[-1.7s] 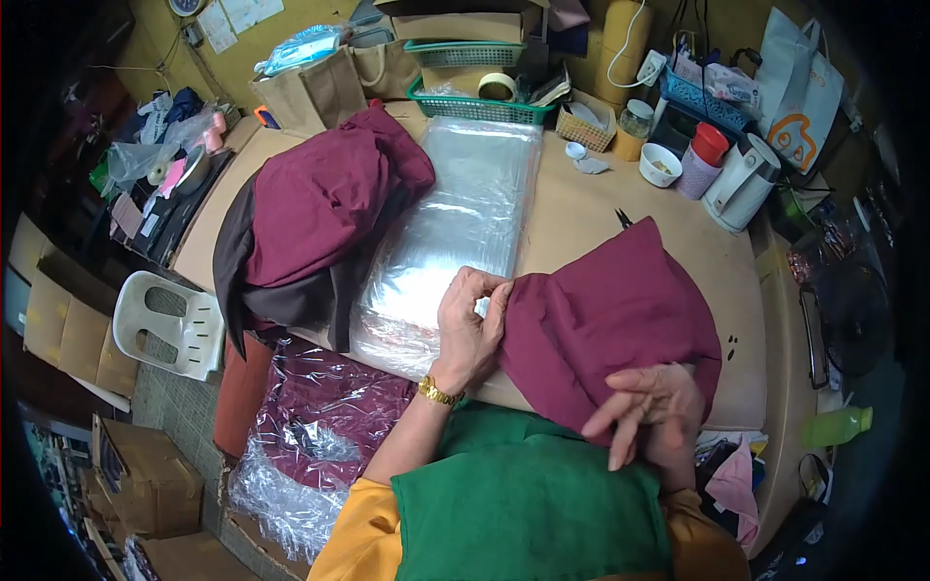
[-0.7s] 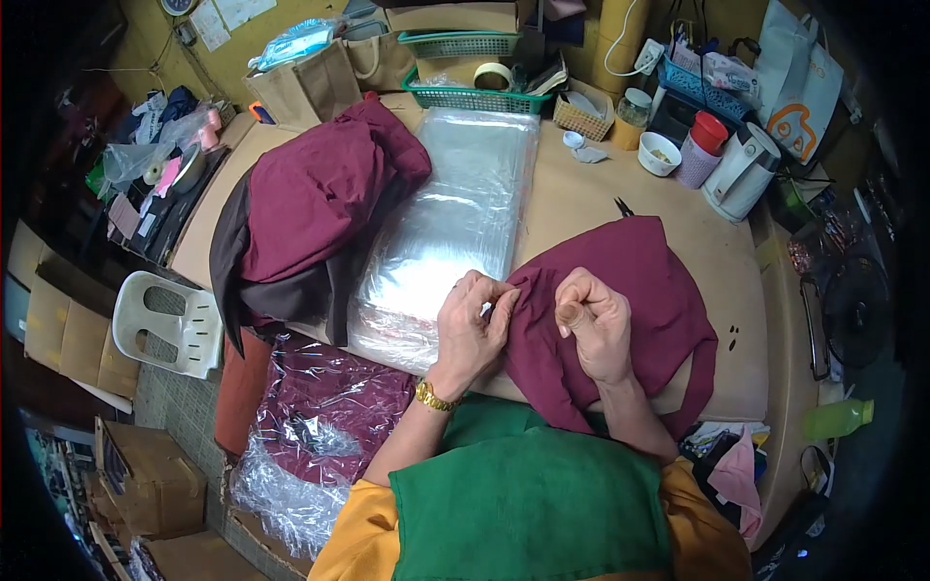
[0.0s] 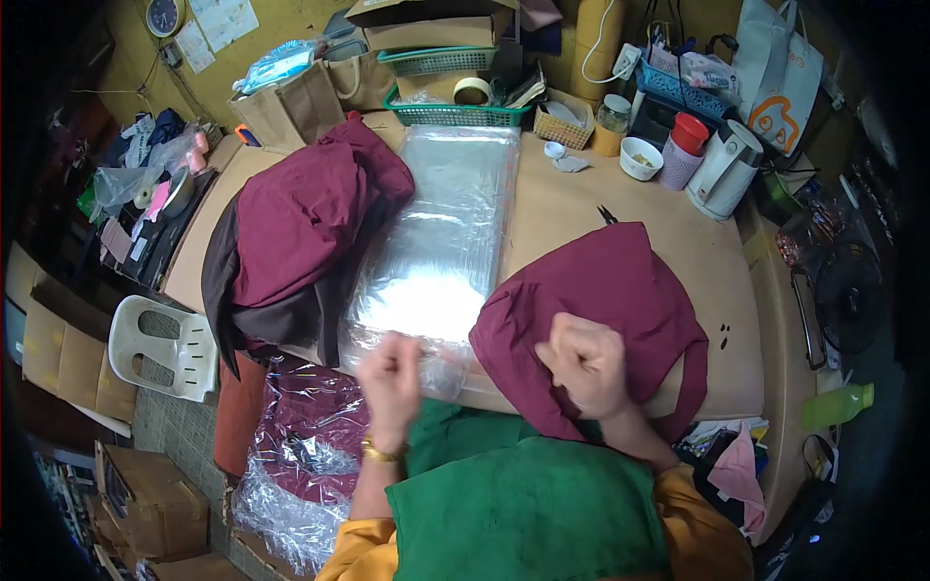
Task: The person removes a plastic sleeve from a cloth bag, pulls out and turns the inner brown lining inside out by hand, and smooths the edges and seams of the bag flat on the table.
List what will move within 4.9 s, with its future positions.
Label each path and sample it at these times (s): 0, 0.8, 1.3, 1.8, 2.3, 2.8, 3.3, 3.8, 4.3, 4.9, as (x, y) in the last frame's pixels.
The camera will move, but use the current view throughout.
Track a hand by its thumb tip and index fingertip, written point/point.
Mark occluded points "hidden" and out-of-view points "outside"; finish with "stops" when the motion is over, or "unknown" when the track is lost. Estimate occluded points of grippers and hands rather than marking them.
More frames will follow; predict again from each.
maroon cloth shoulder bag: (590, 308) (625, 332) (584, 334) (579, 291) (550, 253) (540, 238) (533, 236) (534, 241) (543, 250) (585, 250)
left hand: (418, 343)/(415, 346) (528, 351)/(531, 321) (509, 314)/(524, 319) (595, 417)/(592, 413) (501, 337)/(488, 314) (528, 310)/(521, 309) (538, 292)/(534, 284) (544, 260)/(542, 246) (423, 358)/(404, 330) (507, 350)/(487, 315)
right hand: (536, 355)/(559, 371) (568, 356)/(570, 340) (519, 383)/(521, 369) (541, 299)/(546, 295) (572, 320)/(571, 309) (504, 353)/(518, 320) (504, 351)/(512, 312) (505, 361)/(521, 317) (586, 300)/(601, 296) (507, 355)/(527, 350)

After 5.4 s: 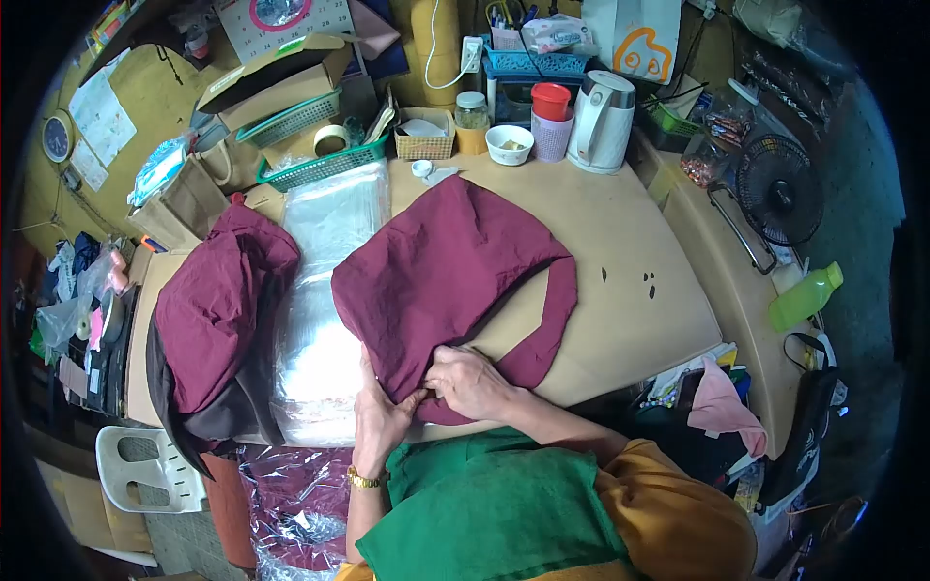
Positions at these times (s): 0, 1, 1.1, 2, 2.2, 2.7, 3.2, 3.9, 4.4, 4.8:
maroon cloth shoulder bag: (439, 270) (371, 277) (376, 277) (379, 286) (380, 283) (376, 286) (368, 295) stops
left hand: (425, 395)/(364, 335) (498, 344)/(471, 318) (491, 328)/(471, 317) (445, 301)/(441, 327) (487, 330)/(454, 311) (459, 330)/(451, 311) (451, 316)/(433, 307) (447, 306)/(426, 307) (444, 308)/(430, 319) (431, 304)/(430, 316)
right hand: (432, 383)/(432, 385) (489, 267)/(496, 284) (507, 258)/(497, 279) (482, 302)/(470, 313) (469, 309)/(456, 305) (458, 302)/(454, 303) (474, 299)/(471, 327) (457, 314)/(470, 334) (462, 326)/(465, 324) (468, 312)/(448, 308)

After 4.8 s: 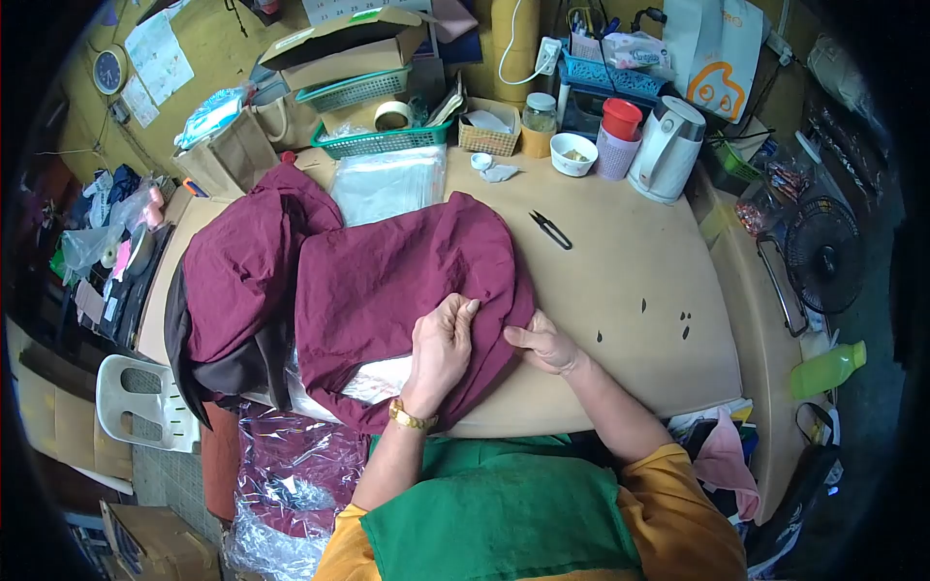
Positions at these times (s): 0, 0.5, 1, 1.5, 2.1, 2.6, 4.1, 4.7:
maroon cloth shoulder bag: (407, 280) (404, 283) (412, 280) (412, 282) (406, 284) (406, 281) (427, 283) (425, 279)
left hand: (470, 304)/(467, 315) (474, 299)/(470, 308) (508, 354)/(484, 325) (501, 326)/(473, 310) (472, 308)/(465, 318) (464, 301)/(460, 308) (466, 349)/(447, 359) (480, 298)/(470, 305)
right hand: (506, 319)/(486, 310) (490, 353)/(480, 315) (488, 344)/(486, 291) (481, 350)/(481, 294) (521, 299)/(509, 315) (517, 305)/(532, 311) (528, 284)/(520, 268) (528, 282)/(522, 289)

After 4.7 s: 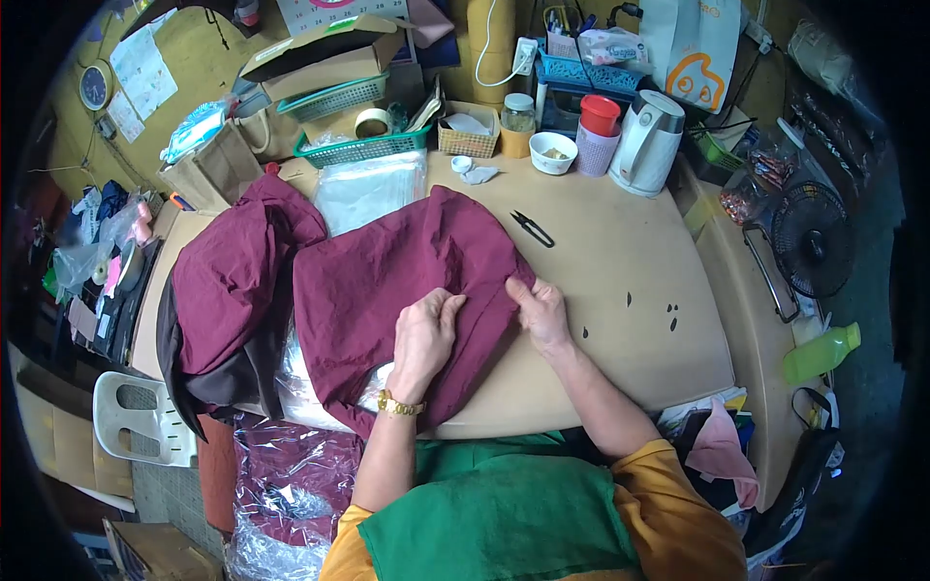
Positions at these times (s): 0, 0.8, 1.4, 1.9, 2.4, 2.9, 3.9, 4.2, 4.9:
maroon cloth shoulder bag: (407, 283) (409, 278) (414, 276) (418, 277) (420, 275) (421, 275) (424, 269) (424, 268) (416, 268)
left hand: (462, 299)/(452, 306) (469, 334)/(446, 333) (464, 329)/(438, 346) (465, 328)/(437, 347) (477, 336)/(446, 340) (486, 338)/(462, 335) (469, 300)/(445, 324) (473, 333)/(444, 340) (471, 335)/(448, 319)
right hand: (510, 281)/(504, 289) (482, 310)/(483, 277) (471, 329)/(468, 302) (474, 332)/(472, 300) (471, 321)/(463, 302) (477, 307)/(463, 303) (475, 316)/(473, 328) (495, 305)/(480, 309) (505, 293)/(495, 278)

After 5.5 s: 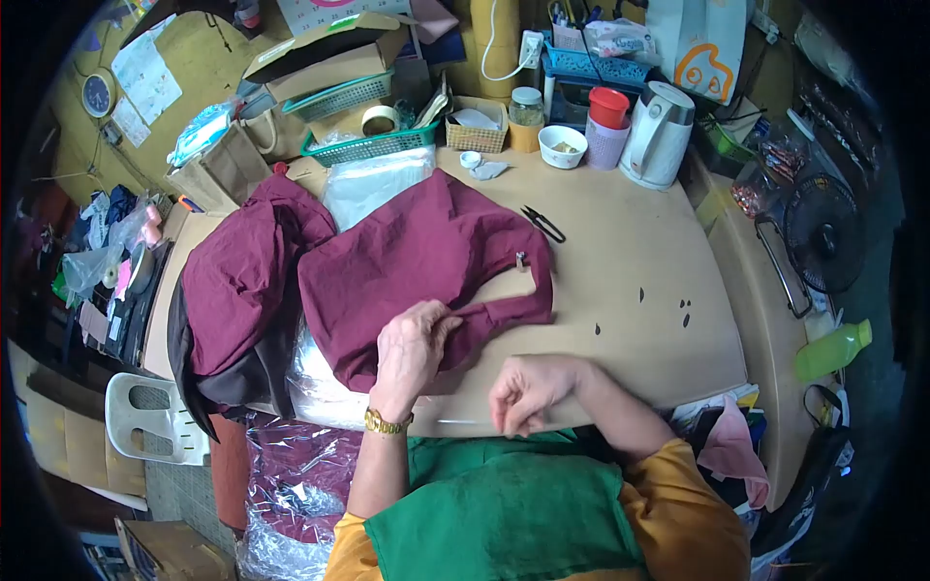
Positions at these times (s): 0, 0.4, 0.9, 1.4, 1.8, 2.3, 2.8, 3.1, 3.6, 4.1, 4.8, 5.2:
maroon cloth shoulder bag: (414, 264) (407, 264) (400, 250) (404, 254) (418, 253) (423, 252) (419, 250) (412, 252) (415, 257) (408, 258) (428, 301) (487, 307)
left hand: (455, 317)/(442, 319) (450, 413)/(438, 403) (426, 342)/(426, 331) (377, 354)/(403, 341) (404, 353)/(422, 346) (417, 356)/(441, 361) (410, 360)/(415, 366) (402, 360)/(417, 359) (385, 358)/(405, 341) (396, 369)/(417, 350) (346, 369)/(320, 360) (361, 307)/(336, 270)
right hand: (512, 432)/(505, 428) (471, 322)/(473, 313) (468, 331)/(483, 334) (432, 345)/(446, 343) (409, 340)/(426, 341) (393, 336)/(424, 331) (391, 319)/(425, 334) (388, 316)/(420, 328) (443, 347)/(462, 348) (440, 352)/(457, 346) (554, 295)/(568, 296) (556, 236)/(563, 225)

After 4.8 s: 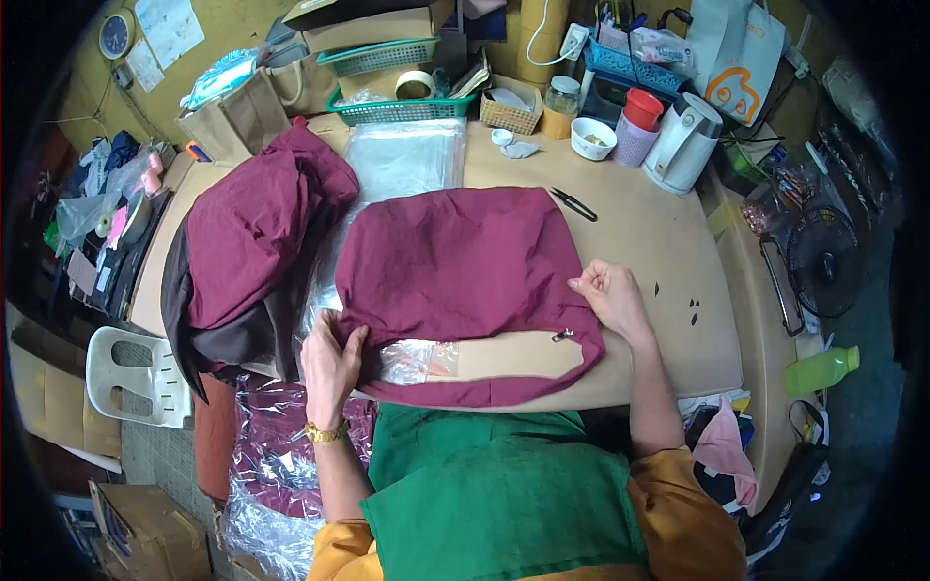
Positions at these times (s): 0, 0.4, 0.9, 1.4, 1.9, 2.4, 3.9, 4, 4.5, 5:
maroon cloth shoulder bag: (462, 267) (515, 281) (545, 269) (513, 264) (501, 249) (495, 249) (496, 291) (495, 289) (507, 301) (495, 296)
black thread snips: (575, 203) (575, 203) (579, 188) (581, 179) hidden hidden (579, 182) stops
left hand: (366, 330)/(338, 320) (392, 266)/(366, 225) (376, 220)/(373, 218) (472, 341)/(454, 267) (430, 299)/(421, 261) (400, 194)/(379, 168) (371, 300)/(379, 306) (370, 301)/(376, 305) (377, 309)/(388, 324) (400, 330)/(375, 323)
right hand: (584, 277)/(595, 279) (592, 220)/(598, 211) (642, 207)/(625, 208) (589, 183)/(574, 196) (578, 193)/(586, 182) (567, 191)/(573, 182) (615, 259)/(614, 268) (616, 264)/(623, 274) (419, 328)/(431, 327) (426, 295)/(459, 312)

